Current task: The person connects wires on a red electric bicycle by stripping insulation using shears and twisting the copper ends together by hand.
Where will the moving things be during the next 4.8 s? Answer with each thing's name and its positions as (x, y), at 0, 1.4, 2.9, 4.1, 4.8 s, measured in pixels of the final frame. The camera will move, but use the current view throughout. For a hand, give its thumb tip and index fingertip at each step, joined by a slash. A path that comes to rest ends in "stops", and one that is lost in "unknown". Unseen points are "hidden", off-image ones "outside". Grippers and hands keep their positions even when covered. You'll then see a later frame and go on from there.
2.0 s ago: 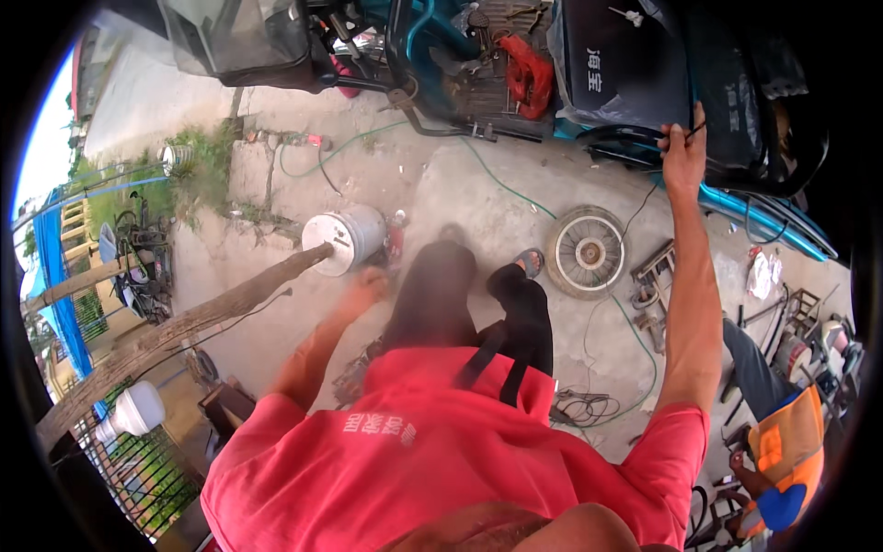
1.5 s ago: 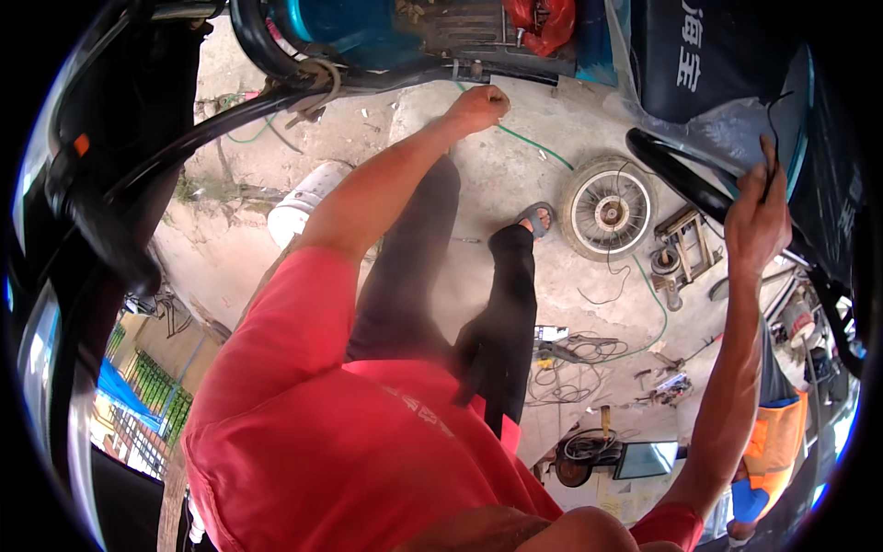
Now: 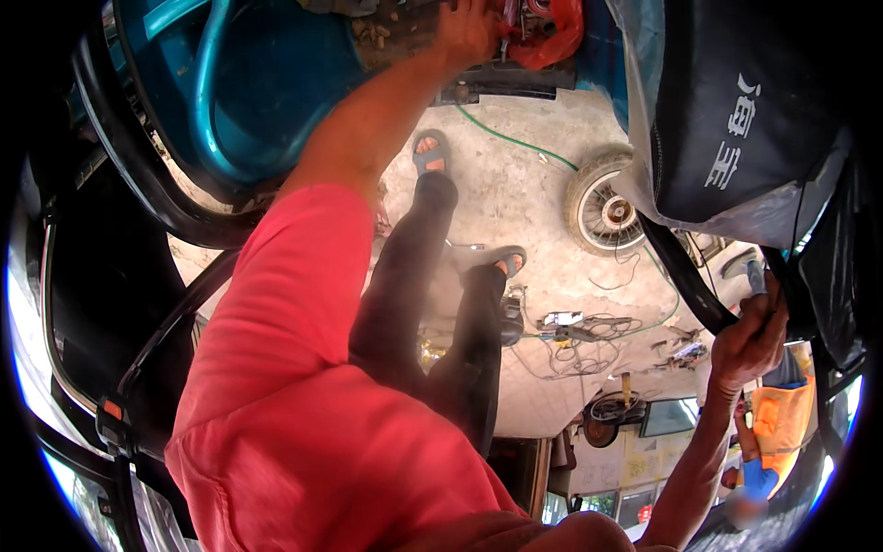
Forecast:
thin black wire: (773, 283) (791, 247) (601, 416) hidden hidden
left hand: (488, 23)/(486, 8) (502, 147)/(502, 127) (328, 296)/(328, 293) (321, 346)/(322, 342) (291, 329)/(299, 322)
right hand: (763, 299)/(774, 278) (763, 293)/(772, 270) (613, 427)/(615, 418) (614, 342)/(609, 341) (586, 290)/(597, 287)

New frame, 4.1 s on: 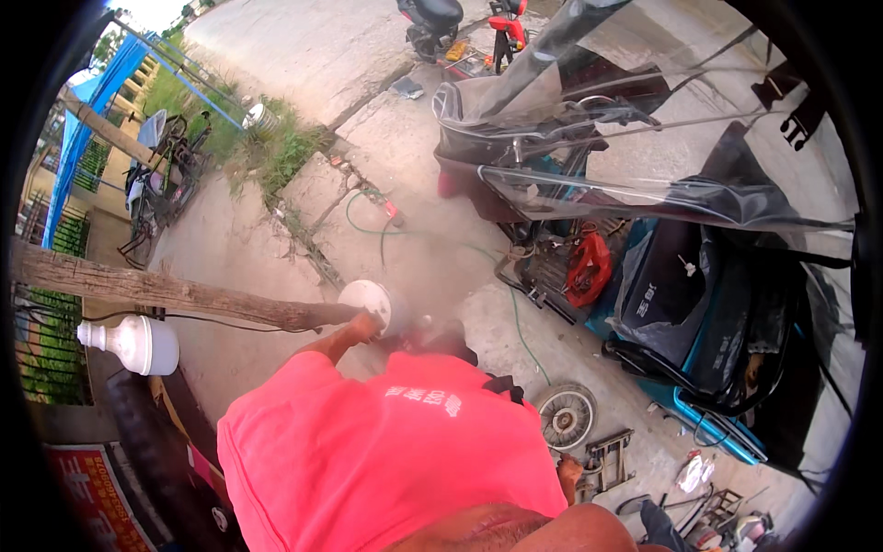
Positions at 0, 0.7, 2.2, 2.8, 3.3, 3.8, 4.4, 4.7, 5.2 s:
thin black wire: hidden hidden hidden hidden (406, 137) (408, 158) (422, 123) (416, 118) (404, 86)
left hand: (384, 328)/(381, 330) (363, 305)/(365, 311) (321, 238)/(321, 241) (312, 168)/(311, 169) (311, 95)/(311, 98) (321, 96)/(322, 99) (361, 78)/(359, 82) (405, 66)/(403, 70) (471, 68)/(470, 70)
right hand: (564, 456)/(560, 456) (563, 403)/(567, 407) (455, 214)/(459, 220) (439, 157)/(443, 159) (400, 137)/(402, 144) (405, 160)/(408, 163) (424, 124)/(422, 126) (409, 120)/(408, 122) (395, 82)/(391, 82)

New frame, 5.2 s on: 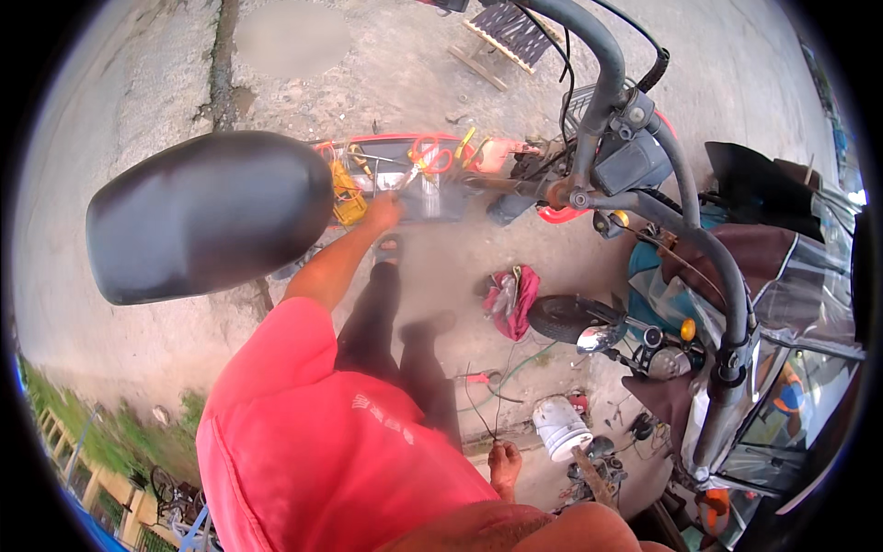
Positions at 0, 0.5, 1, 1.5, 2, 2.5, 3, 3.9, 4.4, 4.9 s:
thin black wire: (486, 418) (481, 430) (482, 418) (503, 420) (493, 436) (489, 448) (510, 457) (495, 438) (483, 445) (494, 434)
orange-handled shears: (426, 159) (426, 159) (428, 162) (453, 324) (468, 450) (457, 453) (488, 475) (472, 475) (452, 471) (466, 470)
left hand: (401, 205)/(392, 201) (404, 180)/(392, 171) (418, 186)/(410, 189) (414, 326)/(407, 319) (455, 436)/(462, 424) (466, 460)/(470, 448) (496, 462)/(495, 453) (490, 439)/(484, 437) (480, 445)/(475, 444) (480, 432)/(476, 430)
right hand: (498, 443)/(497, 449) (486, 459)/(481, 460) (482, 449)/(480, 450) (497, 427)/(503, 422) (489, 450)/(491, 440) (449, 437)/(446, 431) (503, 461)/(496, 468) (481, 464)/(479, 464) (462, 460)/(455, 454) (471, 460)/(465, 459)

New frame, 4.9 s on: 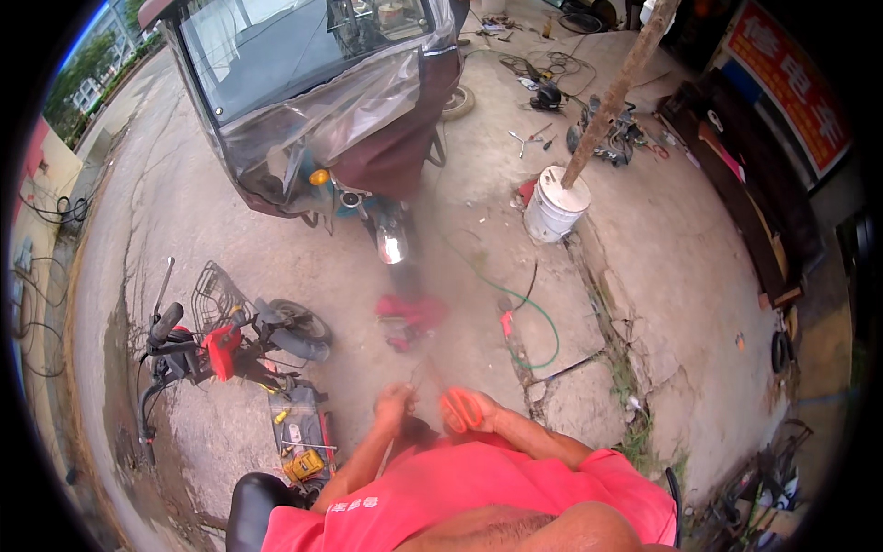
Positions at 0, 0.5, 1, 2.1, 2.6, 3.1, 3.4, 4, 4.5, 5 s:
thin black wire: (418, 370) (413, 361) (411, 363) (414, 381) (410, 378) (365, 391) (348, 396) (380, 389) (432, 371) (410, 383)
orange-handled shears: (453, 400) (475, 404) (453, 410) (451, 402) (429, 391) (439, 392) (466, 380) (490, 365) (513, 359) (473, 354)
left hand: (409, 388)/(410, 391) (390, 409)/(389, 411) (398, 392)/(400, 395) (403, 396)/(409, 397) (394, 379)/(400, 376) (260, 369)/(262, 363) (187, 391)/(190, 385) (216, 408)/(215, 400) (329, 446)/(331, 446) (359, 488)/(362, 488)
right hand: (452, 390)/(444, 400) (465, 412)/(460, 400) (448, 423)/(443, 409) (441, 411)/(436, 405) (422, 403)/(415, 378) (434, 402)/(422, 375) (456, 390)/(447, 364) (479, 376)/(477, 352) (502, 370)/(501, 345) (464, 366)/(456, 343)

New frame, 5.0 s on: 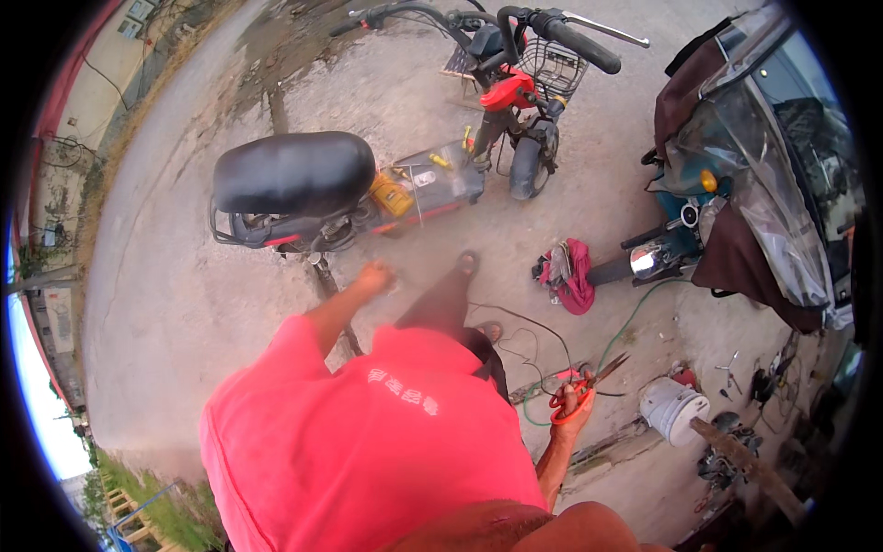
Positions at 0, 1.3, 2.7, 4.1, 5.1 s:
thin black wire: (541, 328) hidden (677, 428) (762, 419) (802, 389)
orange-handled shears: (579, 393) hidden (657, 454) (763, 443) (802, 405)
yellow-handled pliers: (468, 141) (478, 146) hidden (796, 328) (796, 328)
left hand: (393, 271)/(394, 273) (468, 170)/(472, 159) (621, 306)/(614, 300) (778, 353)/(775, 354) (805, 368)/(800, 368)
right hand: (569, 388)/(586, 372) (509, 406)/(516, 410) (657, 447)/(663, 445) (765, 437)/(761, 438) (803, 398)/(802, 400)

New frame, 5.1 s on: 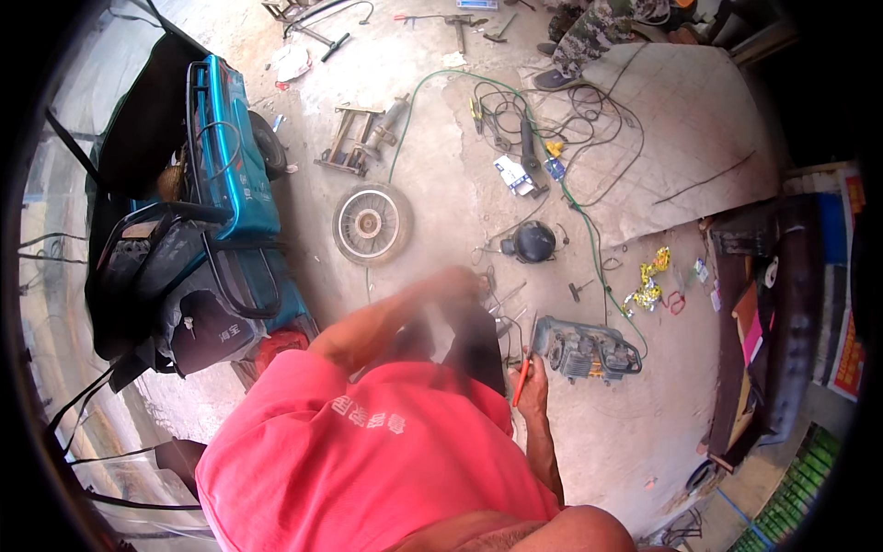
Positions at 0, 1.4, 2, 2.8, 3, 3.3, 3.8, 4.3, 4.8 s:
thin black wire: (510, 326) (417, 288) (407, 302) (376, 309) (391, 292) (405, 304) (421, 317) (463, 334) (506, 372)
orange-handled shears: (524, 373) (512, 317) (536, 302) (535, 312) (536, 316) (531, 320) (523, 346) (540, 393) (599, 466)
left hand: (479, 288)/(480, 287) (318, 256)/(331, 254) (274, 309)/(279, 306) (279, 309)/(285, 318) (296, 318)/(300, 318) (321, 341)/(325, 337) (320, 357)/(323, 356) (324, 336)/(321, 337) (370, 297)/(370, 296)
right hand: (512, 370)/(525, 348) (499, 317)/(504, 291) (518, 301)/(529, 278) (519, 312)/(529, 289) (521, 316)/(533, 293) (515, 318)/(529, 295) (510, 343)/(525, 321) (525, 388)/(544, 366) (595, 475)/(620, 429)

